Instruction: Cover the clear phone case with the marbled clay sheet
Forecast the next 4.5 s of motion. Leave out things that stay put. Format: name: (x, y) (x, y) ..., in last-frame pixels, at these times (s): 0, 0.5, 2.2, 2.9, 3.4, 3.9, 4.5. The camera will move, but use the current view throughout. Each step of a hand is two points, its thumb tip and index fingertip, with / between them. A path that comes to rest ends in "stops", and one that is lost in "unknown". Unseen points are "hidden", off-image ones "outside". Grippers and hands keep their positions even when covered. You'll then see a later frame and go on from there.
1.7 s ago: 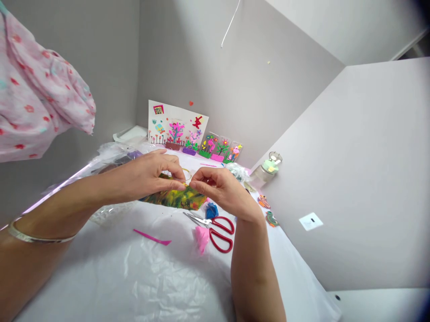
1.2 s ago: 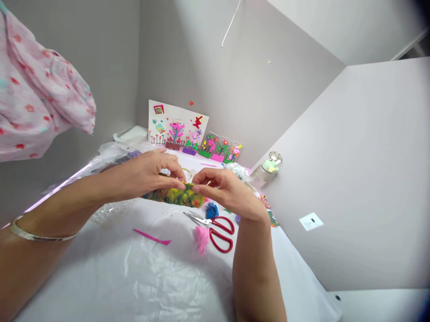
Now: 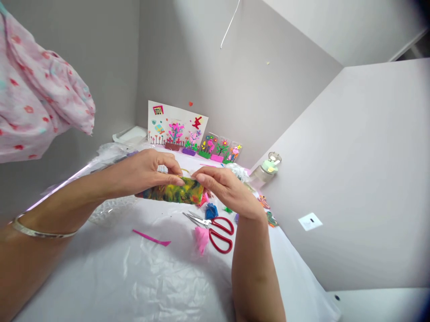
phone case covered in marbled clay: (171, 190) (174, 184) (189, 158) (192, 159) (200, 150) (200, 149) (196, 159)
right hand: (192, 179)/(195, 191) (194, 180)/(196, 182) (219, 151)/(220, 148) (221, 150)/(222, 149) (229, 148)/(233, 146) (231, 149)/(231, 143) (210, 177)/(209, 153)

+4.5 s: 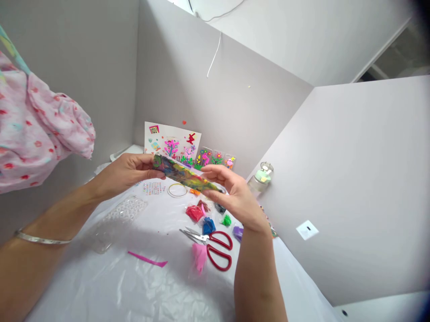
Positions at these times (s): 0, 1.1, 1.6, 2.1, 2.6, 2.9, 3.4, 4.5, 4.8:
phone case covered in marbled clay: (188, 176) (174, 203) (174, 201) (170, 203) (171, 204) (169, 202) (167, 205) (164, 207) (162, 210)
left hand: (167, 174)/(170, 171) (180, 190)/(181, 185) (180, 194)/(181, 196) (178, 195)/(178, 198) (179, 194)/(177, 197) (179, 192)/(177, 195) (182, 194)/(181, 195) (179, 200)/(175, 204) (181, 199)/(174, 203)
right hand: (202, 193)/(199, 170) (185, 187)/(187, 184) (185, 188)/(187, 198) (185, 187)/(187, 198) (185, 187)/(183, 195) (185, 188)/(183, 194) (188, 182)/(185, 197) (177, 196)/(181, 203) (179, 199)/(182, 205)

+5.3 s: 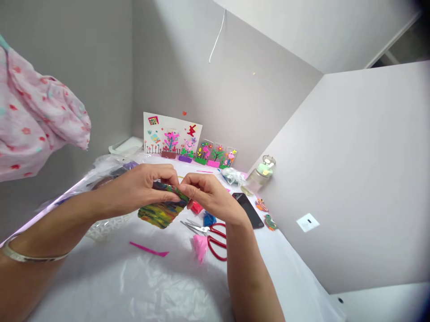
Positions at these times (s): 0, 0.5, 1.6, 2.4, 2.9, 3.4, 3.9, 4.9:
phone case covered in marbled clay: (163, 206) (164, 207) (165, 208) (166, 211) (171, 208) (171, 203) (177, 195) (175, 199)
left hand: (178, 195)/(174, 197) (178, 197)/(172, 199) (178, 199)/(172, 201) (177, 197)/(170, 198) (182, 192)/(179, 191) (180, 187)/(181, 181) (180, 185)/(180, 182) (179, 182)/(184, 182)
right hand: (178, 186)/(184, 199) (179, 187)/(185, 203) (181, 191)/(183, 204) (174, 190)/(180, 200) (183, 188)/(183, 194) (187, 187)/(187, 192) (184, 186)/(181, 190) (182, 186)/(179, 188)

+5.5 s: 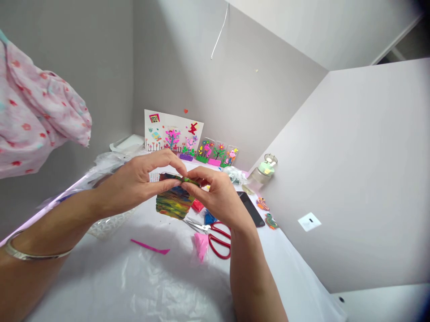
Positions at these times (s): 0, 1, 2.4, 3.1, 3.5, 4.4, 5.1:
phone case covered in marbled clay: (176, 197) (174, 195) (176, 194) (174, 190) (175, 188) (173, 193) (165, 191)
left hand: (180, 179)/(186, 178) (181, 176)/(181, 168) (181, 183)/(187, 178) (180, 178)/(182, 171) (180, 177)/(182, 171) (181, 178)/(186, 166) (181, 171)/(178, 161)
right hand: (184, 184)/(180, 187) (186, 175)/(187, 174) (185, 185)/(189, 176) (195, 165)/(192, 173) (188, 177)/(189, 181) (188, 171)/(184, 166) (178, 179)/(178, 170)

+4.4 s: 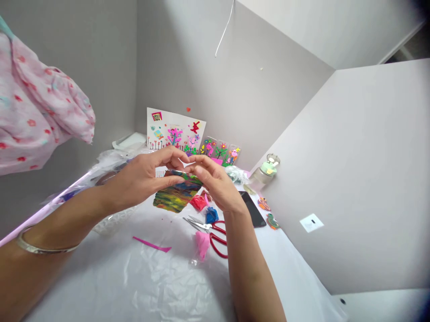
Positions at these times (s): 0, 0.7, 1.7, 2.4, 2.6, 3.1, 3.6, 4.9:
phone case covered in marbled clay: (177, 191) (169, 189) (172, 186) (174, 186) (182, 172) (212, 202) (217, 204) (204, 217)
left hand: (185, 177)/(189, 164) (184, 169)/(182, 160) (181, 162)/(189, 156) (181, 161)/(190, 150) (167, 133)/(166, 148) (163, 218)/(162, 220) (170, 211)/(171, 212) (155, 203)/(160, 194)
right hand: (192, 169)/(188, 164) (182, 177)/(182, 169) (186, 169)/(190, 168) (189, 166)/(192, 166) (199, 155)/(202, 155) (227, 192)/(228, 191) (235, 194)/(234, 193) (222, 200)/(221, 204)

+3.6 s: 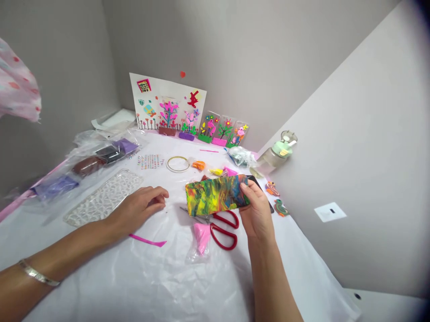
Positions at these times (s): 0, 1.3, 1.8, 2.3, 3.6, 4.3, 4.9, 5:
phone case covered in marbled clay: (218, 195) (202, 208) (204, 209) (201, 197) (182, 204) (163, 221) (154, 222) (152, 221)
left hand: (163, 202)/(165, 202) (145, 194)/(152, 182) (158, 163)/(166, 166) (244, 218)/(255, 215) (154, 194)/(155, 192) (154, 195)/(156, 191) (156, 196)/(156, 200) (156, 197)/(157, 199)
right hand: (240, 183)/(239, 181) (223, 189)/(222, 193) (226, 186)/(223, 187) (229, 186)/(225, 183) (206, 198)/(205, 195) (170, 210)/(168, 196) (168, 209)/(165, 207) (166, 209)/(163, 206)

